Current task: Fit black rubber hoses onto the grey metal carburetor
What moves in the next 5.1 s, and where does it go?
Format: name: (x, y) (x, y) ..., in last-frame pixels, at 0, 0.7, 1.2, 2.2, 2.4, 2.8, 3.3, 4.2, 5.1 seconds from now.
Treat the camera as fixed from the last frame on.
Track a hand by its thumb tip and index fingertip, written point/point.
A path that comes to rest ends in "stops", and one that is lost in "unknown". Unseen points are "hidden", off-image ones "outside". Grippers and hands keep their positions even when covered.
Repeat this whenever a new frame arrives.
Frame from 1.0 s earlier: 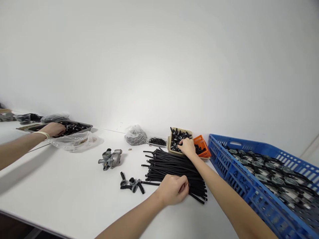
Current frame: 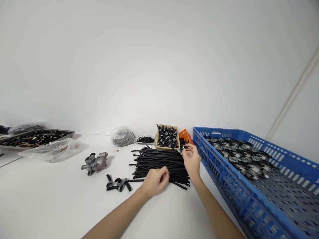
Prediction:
grey metal carburetor: (96, 163) (98, 163) (94, 163) (147, 196) (164, 192) (166, 183) stops
metal cap with black rubber elbow: (183, 149) (175, 158) (174, 158) (174, 157) (175, 156) (174, 156) (171, 163) (169, 166) (172, 165)
left hand: (166, 175)/(166, 179) (93, 168)/(91, 163) (85, 169)/(84, 167) (143, 178)/(137, 186) (164, 177)/(159, 182) (169, 186)/(168, 169) (166, 180)/(166, 169) (166, 178)/(166, 170) (165, 176)/(165, 170)
right hand: (184, 149)/(186, 145) (176, 158)/(173, 153) (176, 158)/(172, 154) (176, 157)/(173, 153) (178, 156)/(175, 152) (177, 156)/(175, 153) (172, 161)/(171, 159) (168, 167)/(166, 164) (170, 166)/(166, 163)

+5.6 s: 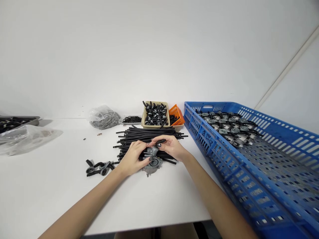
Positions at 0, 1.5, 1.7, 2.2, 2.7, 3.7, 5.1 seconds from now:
right hand: (158, 146)/(153, 141) (155, 147)/(153, 144) (156, 146)/(155, 141) (152, 149)/(154, 145) (152, 148)/(153, 145) (154, 150)/(151, 147) (156, 150)/(149, 150)

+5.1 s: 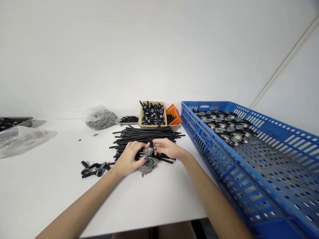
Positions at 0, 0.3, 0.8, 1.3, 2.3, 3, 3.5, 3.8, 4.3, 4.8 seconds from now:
right hand: (152, 150)/(146, 150) (151, 151)/(149, 148) (149, 151)/(148, 150) (152, 150)/(146, 148) (148, 152)/(146, 148) (147, 153)/(144, 148) (154, 152)/(150, 148) (149, 152)/(146, 146) (156, 150)/(154, 148) (149, 152)/(145, 146)

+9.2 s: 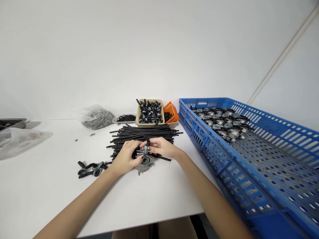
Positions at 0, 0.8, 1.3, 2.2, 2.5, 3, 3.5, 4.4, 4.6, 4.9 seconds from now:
left hand: (141, 154)/(144, 148) (142, 154)/(145, 146) (141, 154)/(145, 145) (142, 154)/(146, 145) (142, 153)/(145, 146) (142, 153)/(145, 146) (142, 153)/(145, 146) (143, 153)/(145, 146) (142, 153)/(145, 146) (142, 149)/(143, 137)
right hand: (146, 151)/(142, 149) (143, 151)/(143, 149) (145, 144)/(147, 142) (145, 143)/(146, 141) (146, 144)/(146, 140) (145, 145)/(148, 140) (145, 145)/(147, 140) (146, 145)/(146, 141) (145, 145)/(147, 140) (144, 142)/(145, 143)

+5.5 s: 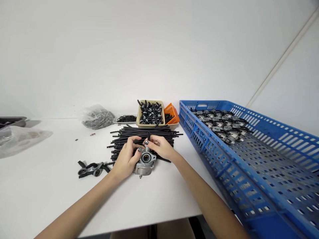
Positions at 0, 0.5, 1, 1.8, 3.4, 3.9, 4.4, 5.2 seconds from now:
grey metal carburetor: (145, 161) (143, 161) (145, 161) (150, 164) (128, 145) (126, 143) stops
metal cap with black rubber elbow: (148, 140) (149, 140) (149, 141) (155, 144) (127, 126) (122, 124) (124, 125) (121, 125)
long black rubber hose: hidden hidden hidden hidden (177, 121) (164, 132) (163, 133) (177, 161)
left hand: (141, 148)/(141, 140) (142, 147)/(141, 136) (139, 143)/(151, 147) (138, 145)/(150, 150) (115, 135)/(123, 132) (113, 134)/(122, 133) (114, 134)/(123, 133) (111, 136)/(119, 134)
right hand: (144, 142)/(147, 146) (143, 144)/(147, 145) (146, 145)/(147, 145) (150, 143)/(147, 140) (171, 123)/(169, 123) (163, 126)/(164, 131) (162, 127)/(163, 132) (141, 148)/(143, 161)

